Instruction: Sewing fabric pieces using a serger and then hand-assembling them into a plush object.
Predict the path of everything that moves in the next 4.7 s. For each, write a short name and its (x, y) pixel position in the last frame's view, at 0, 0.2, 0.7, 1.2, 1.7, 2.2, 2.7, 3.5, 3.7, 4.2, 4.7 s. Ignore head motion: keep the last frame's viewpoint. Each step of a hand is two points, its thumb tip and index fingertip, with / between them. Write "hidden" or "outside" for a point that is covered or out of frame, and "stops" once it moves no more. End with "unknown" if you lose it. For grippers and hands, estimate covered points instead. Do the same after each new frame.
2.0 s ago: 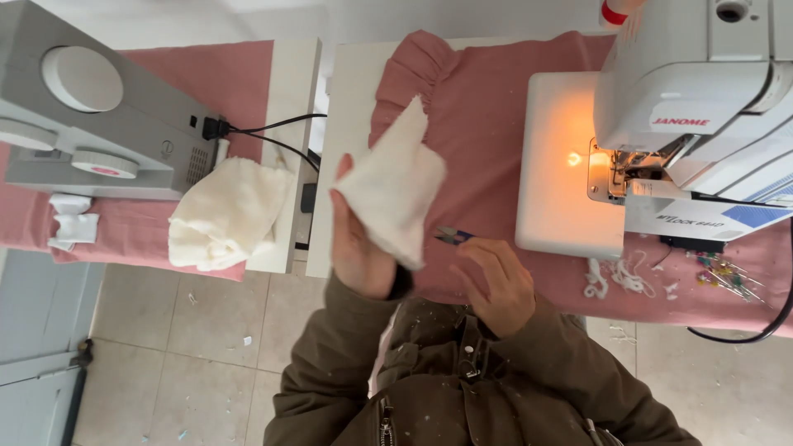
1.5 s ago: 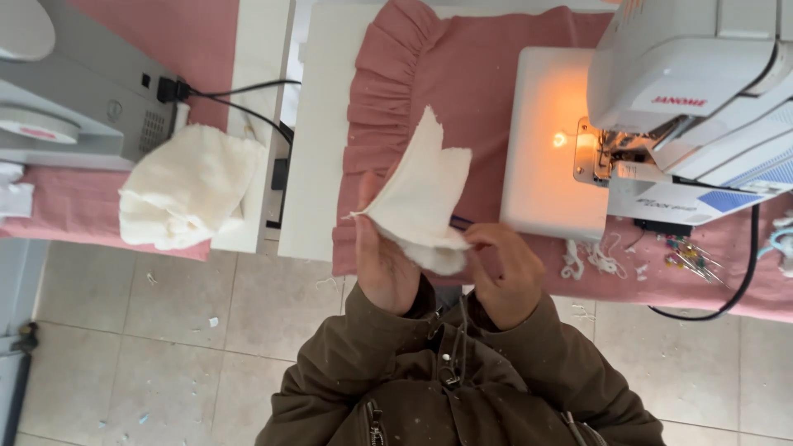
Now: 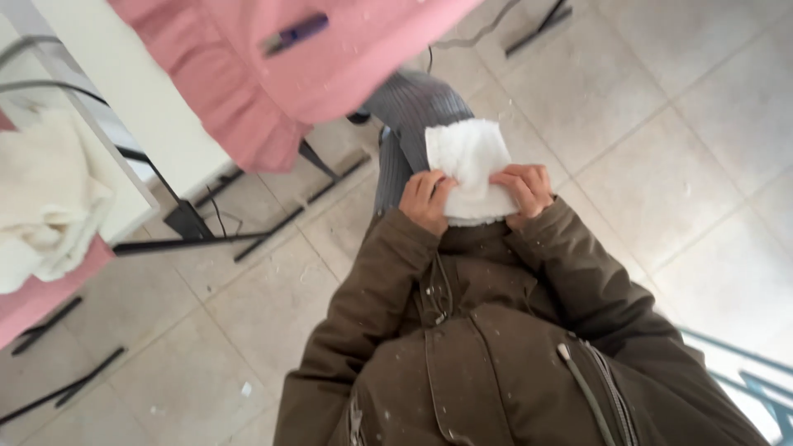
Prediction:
white fleece fabric piece: (471, 171) (468, 175) (455, 159) (455, 148) (465, 134) (450, 133) (455, 133) (444, 135) (447, 130) (470, 147) (459, 131)
left hand: (440, 192)/(452, 180) (441, 196)/(450, 173) (419, 138)/(429, 140) (470, 183)/(465, 174) (402, 134)/(454, 117) (476, 166)/(471, 130) (462, 179)/(462, 151) (442, 176)/(429, 138) (430, 166)/(425, 138) (425, 168)/(447, 155) (450, 149)/(446, 128)
right hand: (511, 202)/(496, 176) (501, 183)/(491, 169) (489, 144)/(477, 138) (486, 127)/(474, 118) (472, 183)/(481, 148) (472, 161)/(485, 154) (477, 163)/(485, 145) (475, 155)/(480, 141) (474, 154)/(486, 125) (497, 151)/(495, 150) (470, 161)/(475, 122)

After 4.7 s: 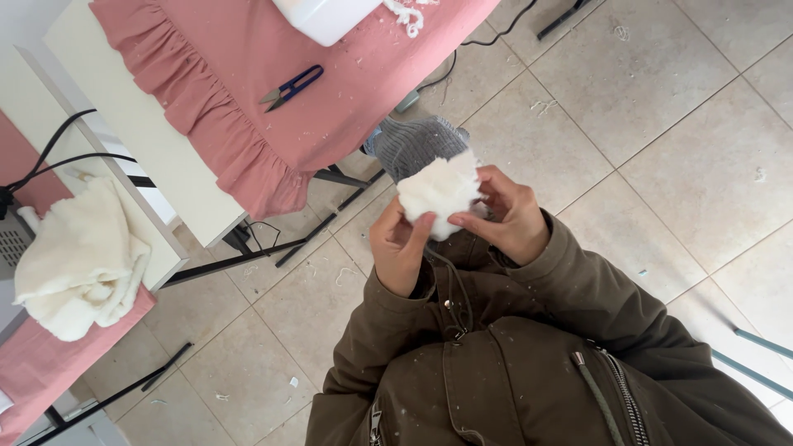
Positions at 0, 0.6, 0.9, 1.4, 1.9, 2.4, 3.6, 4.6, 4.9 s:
white fleece fabric piece: (441, 193) (428, 198) (420, 203) (411, 200) (418, 198) (475, 212) (456, 258) (473, 218) (496, 224)
left hand: (430, 215)/(428, 191) (409, 216)/(418, 192) (393, 217)/(400, 191) (405, 223)/(398, 193) (442, 242)/(427, 201) (399, 212)/(403, 199) (410, 244)/(409, 246) (406, 198)/(427, 192) (432, 226)/(460, 214)
right hand: (455, 221)/(458, 182) (454, 244)/(465, 222) (465, 235)/(470, 225) (455, 246)/(474, 201) (443, 234)/(459, 214) (481, 207)/(494, 199) (476, 260)/(468, 243) (508, 183)/(490, 181) (535, 180)/(507, 171)

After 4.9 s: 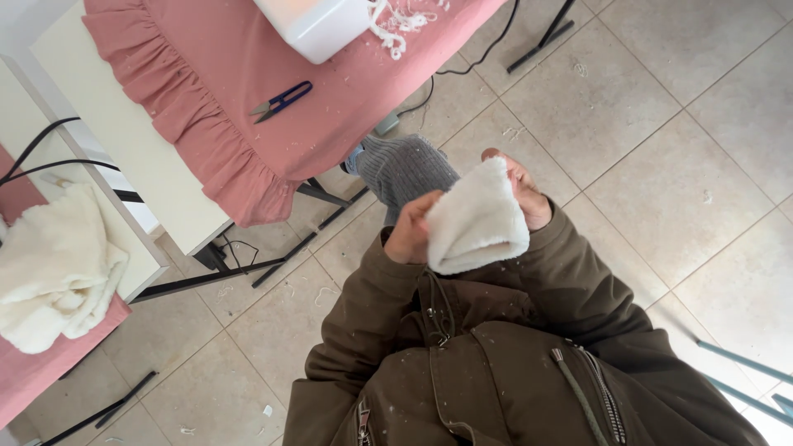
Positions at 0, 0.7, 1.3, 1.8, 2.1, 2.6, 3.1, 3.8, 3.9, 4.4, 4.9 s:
white fleece fabric piece: (477, 221) (443, 206) (476, 244) (478, 256) (458, 255) (446, 255) (444, 254) (440, 268) (451, 273) (445, 280) (457, 279)
left hand: (418, 223)/(443, 213) (421, 213)/(434, 171) (430, 248)/(431, 231) (444, 299)/(443, 237) (434, 260)/(441, 216) (426, 286)/(430, 252) (434, 282)/(423, 255) (440, 265)/(430, 253) (434, 275)/(427, 267) (427, 292)/(413, 270) (451, 293)/(442, 265)
right hand: (511, 178)/(486, 172) (457, 177)/(437, 174) (525, 201)/(520, 210) (547, 220)/(532, 210) (456, 246)/(444, 211) (464, 260)/(453, 228) (477, 276)/(463, 243) (452, 256)/(449, 242) (460, 268)/(453, 240) (470, 273)/(460, 248) (449, 248)/(436, 228)

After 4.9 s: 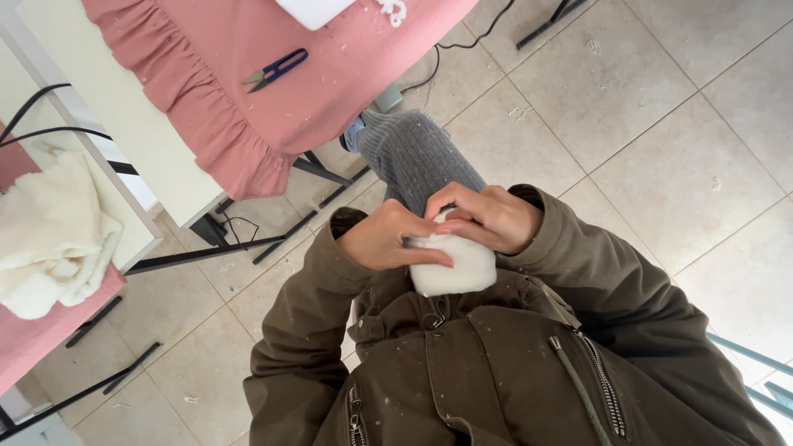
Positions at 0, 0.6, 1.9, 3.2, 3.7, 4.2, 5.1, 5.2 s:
white fleece fabric piece: (452, 260) (442, 254) (446, 254) (448, 276) (444, 279) (443, 271) (356, 215) (350, 219)
left hand: (445, 274)/(438, 246) (433, 275)/(428, 240) (438, 267)/(425, 244) (398, 284)/(413, 271) (412, 278)/(401, 271) (420, 280)/(404, 266) (356, 205)/(361, 203) (347, 208)/(353, 204)
right hand: (445, 229)/(433, 208) (458, 251)/(458, 234) (461, 250)/(463, 222) (460, 258)/(449, 224) (478, 279)/(450, 225) (476, 271)/(444, 203) (280, 90)/(247, 66) (276, 82)/(246, 64)

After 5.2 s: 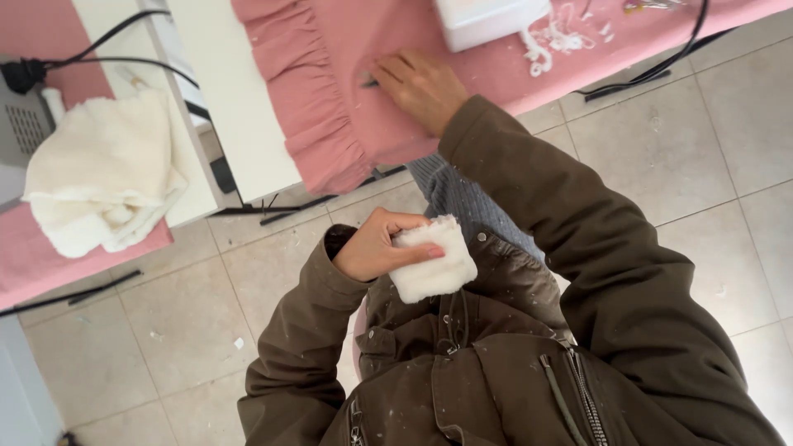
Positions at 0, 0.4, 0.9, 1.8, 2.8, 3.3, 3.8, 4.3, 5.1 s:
white fleece fabric piece: (434, 260) (421, 265) (504, 278) (622, 269) (641, 278) (638, 262) (616, 263) (540, 259) (339, 111)
blue thread snips: (377, 81) (470, 163) (556, 255) (667, 261) (673, 255) (700, 264) (675, 251) (611, 225) (380, 41)
left hand: (436, 250)/(439, 245) (434, 264)/(435, 251) (547, 278)/(541, 265) (693, 260)/(660, 250) (700, 261)/(683, 257) (682, 250)/(681, 243) (664, 255)/(663, 252) (549, 261)/(544, 254) (131, 194)/(100, 170)
right hand: (391, 88)/(371, 63) (473, 161)/(465, 164) (556, 276)/(552, 256) (683, 275)/(676, 265) (691, 271)/(698, 254) (681, 266)/(706, 239) (668, 281)/(654, 229) (587, 220)/(587, 228) (392, 60)/(373, 22)

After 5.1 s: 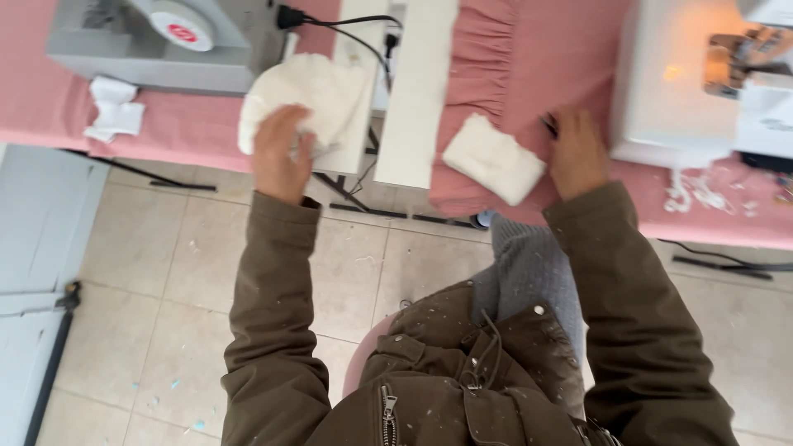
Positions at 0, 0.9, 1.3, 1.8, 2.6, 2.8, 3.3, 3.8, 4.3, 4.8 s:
blue thread snips: (551, 125) (565, 148) stops
white fleece fabric piece: (304, 102) (455, 193) (551, 334) (596, 350) (559, 312) (564, 312) (555, 314) (546, 320) (548, 341) (603, 390)
left hand: (317, 139)/(315, 113) (400, 162)/(412, 161) (501, 306)/(515, 299) (578, 329)/(601, 319) (539, 351)/(546, 344) (546, 337)/(550, 331) (519, 325)/(538, 311) (531, 298)/(542, 303) (527, 302)/(524, 311) (581, 381)/(610, 343)
right hand: (554, 144)/(558, 110) (517, 245)/(538, 174) (579, 351)/(600, 327) (617, 378)/(637, 367) (579, 367)/(585, 360) (565, 361)/(588, 344) (590, 358)/(590, 339) (579, 346)/(581, 331) (604, 344)/(602, 336) (606, 418)/(619, 415)

